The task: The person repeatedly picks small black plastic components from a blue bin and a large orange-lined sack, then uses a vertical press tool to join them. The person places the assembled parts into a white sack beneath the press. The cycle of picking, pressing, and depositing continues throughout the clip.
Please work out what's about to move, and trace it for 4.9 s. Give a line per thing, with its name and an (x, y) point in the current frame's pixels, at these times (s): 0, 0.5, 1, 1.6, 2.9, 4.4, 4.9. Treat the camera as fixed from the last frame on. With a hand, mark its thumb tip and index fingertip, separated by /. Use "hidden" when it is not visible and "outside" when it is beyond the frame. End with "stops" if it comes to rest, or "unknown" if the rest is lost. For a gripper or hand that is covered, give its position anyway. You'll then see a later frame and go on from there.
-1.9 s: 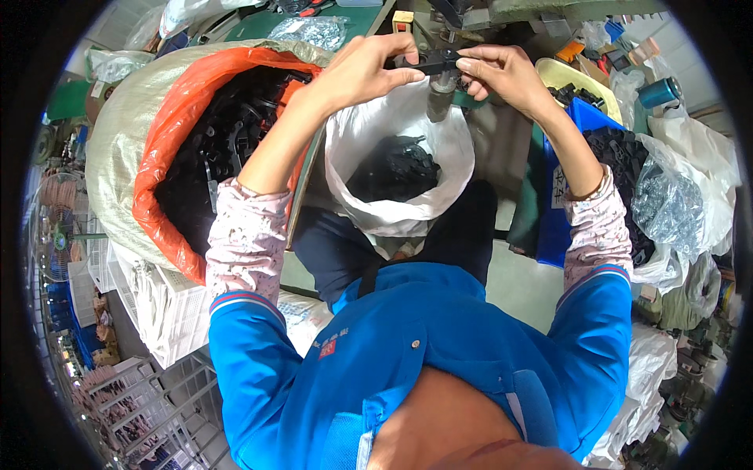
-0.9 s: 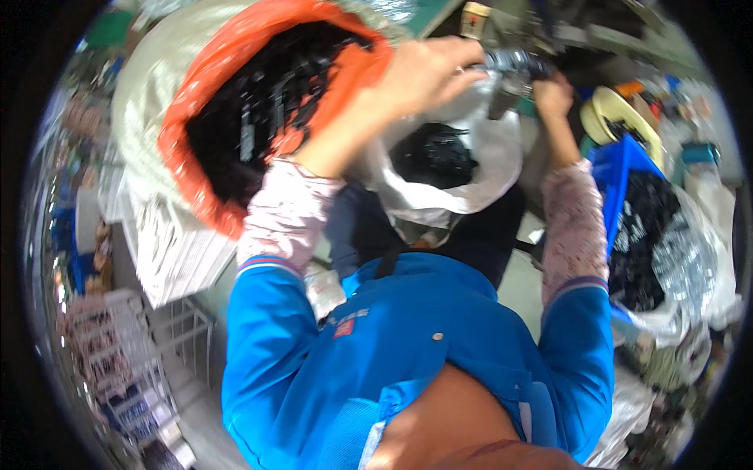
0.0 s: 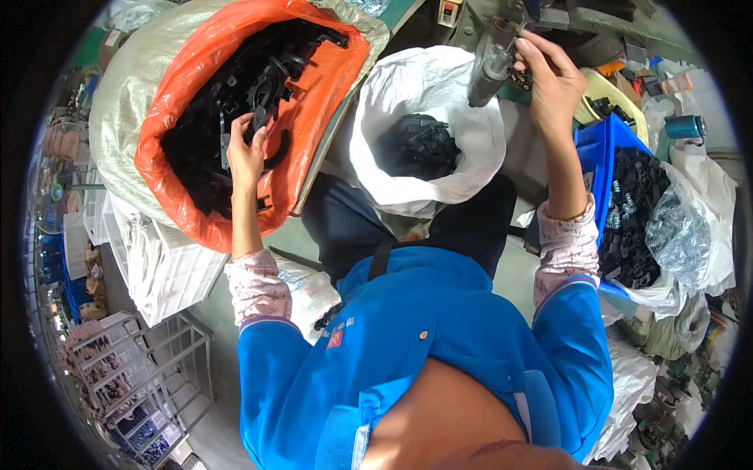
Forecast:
curved black plastic lever: (258, 120) (375, 95) (500, 163) (552, 221) (539, 183) (395, 117) (392, 114)
small metal spring: hidden hidden hidden hidden (591, 185) (423, 111) hidden
left hand: (263, 126)/(252, 115) (352, 82)/(348, 68) (525, 161)/(526, 152) (564, 241)/(569, 223) (561, 194)/(567, 178) (423, 112)/(422, 105) (426, 107)/(423, 107)
right hand: (522, 44)/(521, 33) (517, 114)/(516, 103) (595, 258)/(600, 244) (593, 238)/(592, 237) (597, 192)/(596, 183) (462, 100)/(453, 95) (466, 108)/(458, 96)

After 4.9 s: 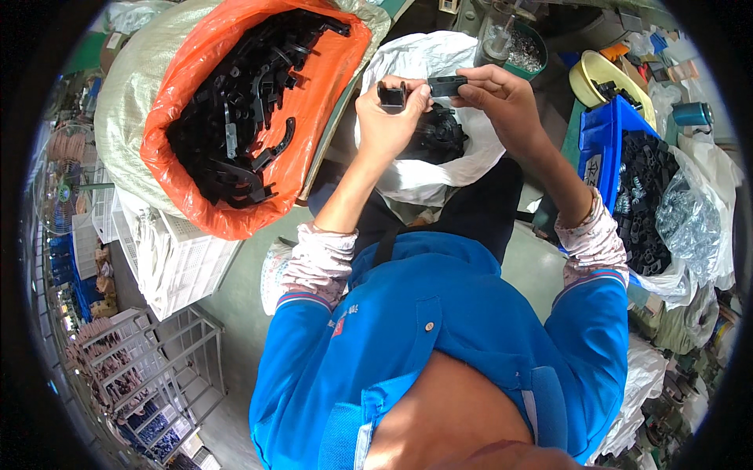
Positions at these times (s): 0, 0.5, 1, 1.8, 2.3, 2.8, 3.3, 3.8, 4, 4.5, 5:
curved black plastic lever: (393, 98) (404, 89) (413, 125) (446, 137) (457, 121) (481, 109) (420, 129) (434, 104) (480, 84) (470, 79) (479, 46)
small black plastic insert: (446, 86) (459, 83) (469, 82) (478, 98) (475, 99) (495, 101) hidden hidden hidden hidden hidden
black plastic bracket: hidden hidden hidden hidden hidden hidden hidden (599, 63) (580, 65) (519, 69) (516, 47)
left hand: (426, 89)/(424, 90) (438, 83)/(437, 81) (430, 86)/(427, 88) (465, 129)/(468, 108) (475, 125)/(459, 102) (484, 129)/(465, 120) (423, 139)/(404, 145) (440, 115)/(421, 120) (487, 102)/(465, 100) (478, 96)/(457, 93) (477, 61)/(453, 55)
right hand: (466, 89)/(458, 78) (480, 82)/(471, 74) (490, 76)/(476, 70) (491, 86)/(483, 84) (487, 99)/(482, 92) (507, 119)/(503, 110) (586, 75)/(585, 71) (601, 57)/(596, 51) (591, 73)/(584, 56) (526, 83)/(522, 67) (515, 55)/(514, 36)

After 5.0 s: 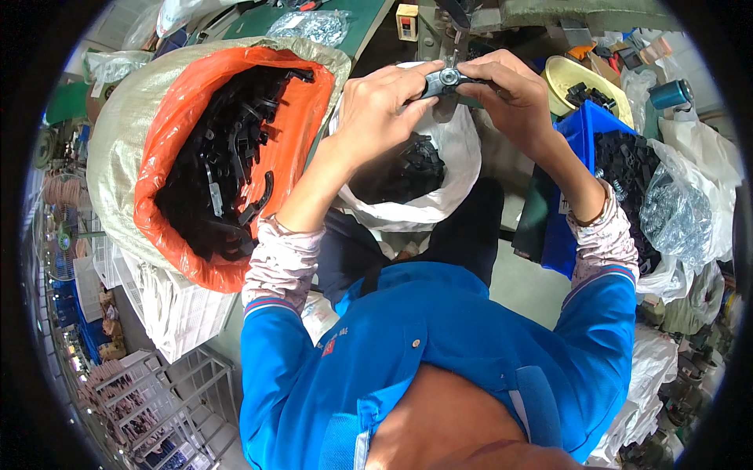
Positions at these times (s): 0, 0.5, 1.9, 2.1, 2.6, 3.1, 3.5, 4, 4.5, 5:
curved black plastic lever: (428, 86) (433, 66) hidden hidden hidden hidden hidden hidden hidden hidden
curved black plastic lever: (260, 201) (260, 201) (260, 201) (260, 201) (292, 169) (388, 154) (498, 159) (543, 164) (554, 175) (507, 148)
black plastic bracket: (466, 79) (468, 63) hidden hidden hidden hidden hidden hidden hidden hidden
small metal spring: hidden hidden hidden hidden hidden hidden (609, 184) (596, 188) (579, 192) (540, 155)
left hand: (429, 100)/(403, 100) (440, 78)/(411, 65) (285, 176)/(279, 160) (257, 204)/(250, 186) (283, 163)/(292, 154) (395, 159)/(395, 128) (527, 166)/(528, 153) (563, 185)/(561, 175) (575, 193)/(574, 183) (532, 156)/(535, 148)
right hand: (467, 87)/(462, 69) (469, 71)/(465, 58) (490, 55)/(487, 45) (493, 51)/(494, 43) (456, 50)/(454, 40) (573, 135)/(575, 125) (606, 185)/(607, 176) (599, 183)/(600, 175) (585, 199)/(582, 198) (601, 151)/(613, 143)

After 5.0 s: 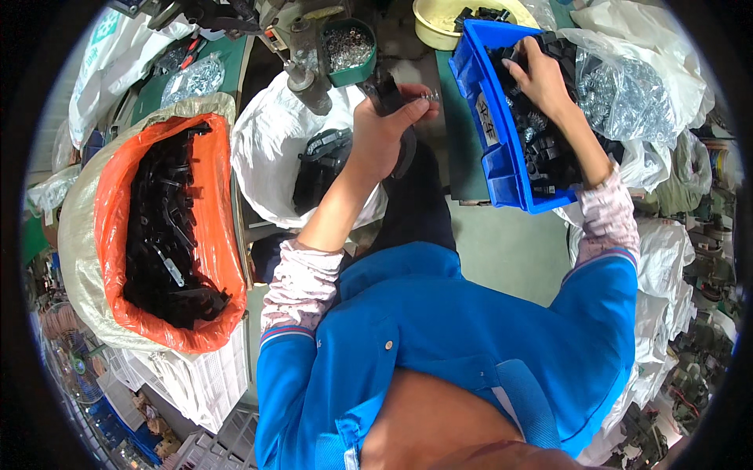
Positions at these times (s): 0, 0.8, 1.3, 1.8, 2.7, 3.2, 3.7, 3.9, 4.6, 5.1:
curved black plastic lever: (392, 108) (332, 139) (312, 126) (333, 161) (352, 166) (352, 137) (310, 186) (308, 186) (320, 167) (304, 137)
small black plastic insert: hidden (371, 113) (361, 105) (364, 91) (363, 118) (362, 117) hidden hidden hidden hidden
black plastic bracket: hidden hidden hidden hidden hidden hidden hidden hidden outside (338, 84)
small metal spring: (431, 98) (349, 121) hidden hidden hidden hidden hidden hidden hidden hidden
left hand: (421, 103)/(423, 93) (346, 129)/(340, 121) (337, 122)/(337, 114) (346, 151)/(339, 129) (350, 156)/(359, 131) (362, 149)/(350, 147) (309, 188)/(306, 196) (307, 187)/(305, 196) (318, 159)/(309, 168) (312, 151)/(298, 158)
right hand: (509, 63)/(518, 50) (385, 114)/(374, 104) (372, 104)/(358, 90) (382, 74)/(363, 73) (371, 108)/(365, 102) (381, 123)/(371, 118) (503, 5)/outside (492, 13)/(492, 0) outside (354, 80)/(337, 65)

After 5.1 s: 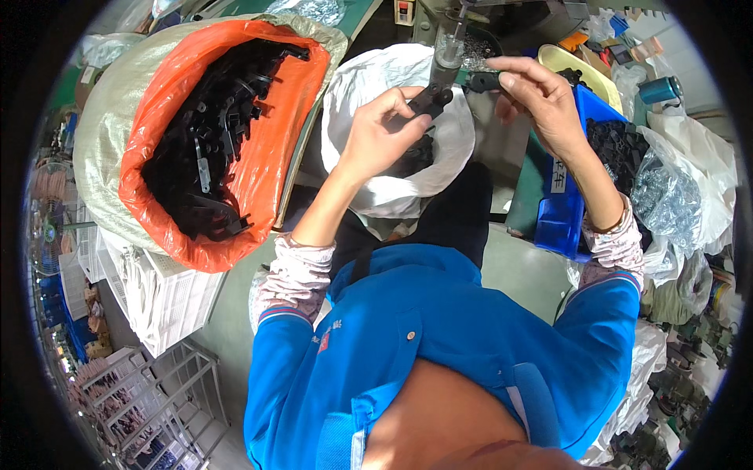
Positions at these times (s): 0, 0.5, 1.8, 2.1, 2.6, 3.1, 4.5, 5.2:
curved black plastic lever: (421, 107) (426, 106) (428, 41) (434, 39) (446, 31) hidden hidden hidden
curved black plastic lever: (204, 172) (204, 172) (204, 172) (204, 172) (204, 172) hidden (524, 161) (567, 164)
black plastic bracket: (485, 81) (475, 88) (467, 39) (475, 42) (485, 33) hidden hidden hidden
left hand: (426, 122)/(412, 122) (429, 121)/(413, 118) (430, 50)/(405, 42) (429, 51)/(409, 44) (445, 44)/(430, 32) (215, 162)/(193, 154) (522, 175)/(532, 151) (585, 177)/(580, 180)
right hand: (502, 86)/(490, 67) (479, 99)/(470, 80) (467, 41)/(462, 38) (475, 44)/(472, 35) (480, 48)/(486, 41) (484, 38)/(483, 30) (600, 188)/(606, 181) (589, 194)/(593, 186)

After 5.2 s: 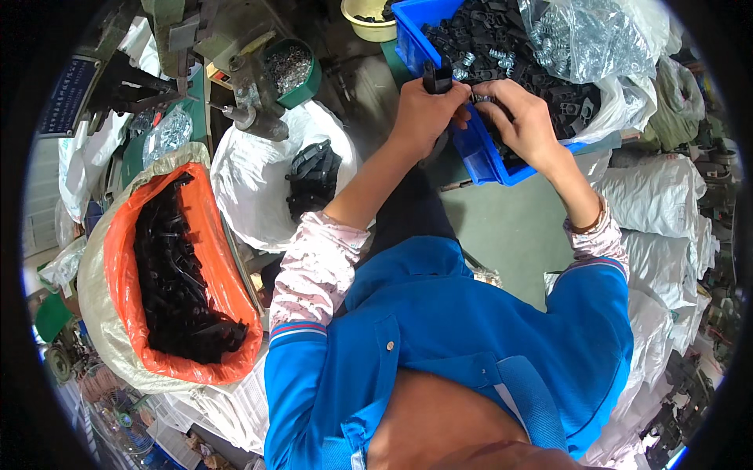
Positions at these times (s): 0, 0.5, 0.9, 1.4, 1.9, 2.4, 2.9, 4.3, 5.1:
curved black plastic lever: (438, 92) (445, 83) (416, 73) (419, 96) (317, 150) (255, 182) (265, 192) (284, 193) (284, 187)
small black plastic insert: hidden hidden hidden hidden (389, 113) (311, 140) (311, 132) (293, 154) hidden
small metal spring: (480, 99) (479, 90) (490, 93) (462, 89) (365, 118) hidden hidden hidden hidden
left hand: (467, 88)/(467, 93) (475, 88)/(473, 80) (447, 64)/(448, 71) (456, 92)/(454, 82) (358, 130)/(355, 119) (291, 157)/(290, 154) (280, 171)/(286, 160) (299, 174)/(289, 162) (290, 187)/(289, 200)
right hand: (484, 102)/(482, 90) (492, 85)/(488, 80) (487, 99)/(485, 81) (575, 111)/(565, 92) (411, 108)/(397, 102) (323, 134)/(312, 125) (324, 118)/(316, 119) (300, 153)/(299, 150) (405, 9)/(400, 4)

